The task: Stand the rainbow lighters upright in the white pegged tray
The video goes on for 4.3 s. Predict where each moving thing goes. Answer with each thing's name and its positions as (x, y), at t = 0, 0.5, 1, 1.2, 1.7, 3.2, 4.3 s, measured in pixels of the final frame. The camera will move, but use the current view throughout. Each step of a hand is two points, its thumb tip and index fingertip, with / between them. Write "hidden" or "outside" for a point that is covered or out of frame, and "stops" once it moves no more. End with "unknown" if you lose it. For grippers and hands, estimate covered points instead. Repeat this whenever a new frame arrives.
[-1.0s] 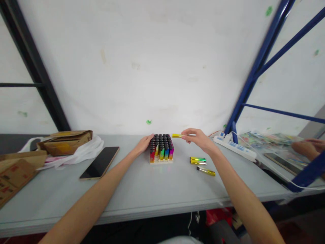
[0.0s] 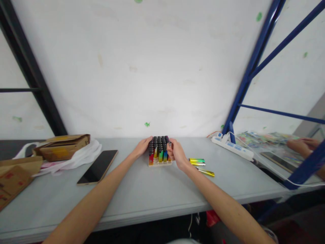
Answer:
yellow-gold rainbow lighter: (170, 148) (171, 146) (156, 153) stops
green-yellow rainbow lighter: (197, 160) (197, 160) (197, 160) (197, 160) (197, 160) (178, 144) (163, 153)
right hand: (170, 138)/(173, 150) (170, 136)/(165, 146) (154, 149)/(154, 147) (154, 151)/(155, 148) (155, 153)/(155, 150) (178, 139)/(178, 144) (164, 147)/(164, 153)

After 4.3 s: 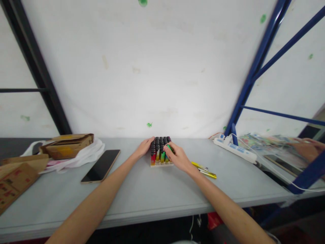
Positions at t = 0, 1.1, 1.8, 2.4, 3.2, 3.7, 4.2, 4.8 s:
gold lighter with black top: (208, 174) (208, 174) (208, 174) (208, 166) (176, 147) (171, 156) (160, 157) (156, 159)
right hand: (166, 148)/(166, 153) (164, 157)/(166, 161) (202, 164)/(200, 163) (208, 168)/(202, 164) (172, 142)/(175, 151) (169, 151)/(173, 159) (161, 150)/(163, 153) (158, 156)/(158, 152)

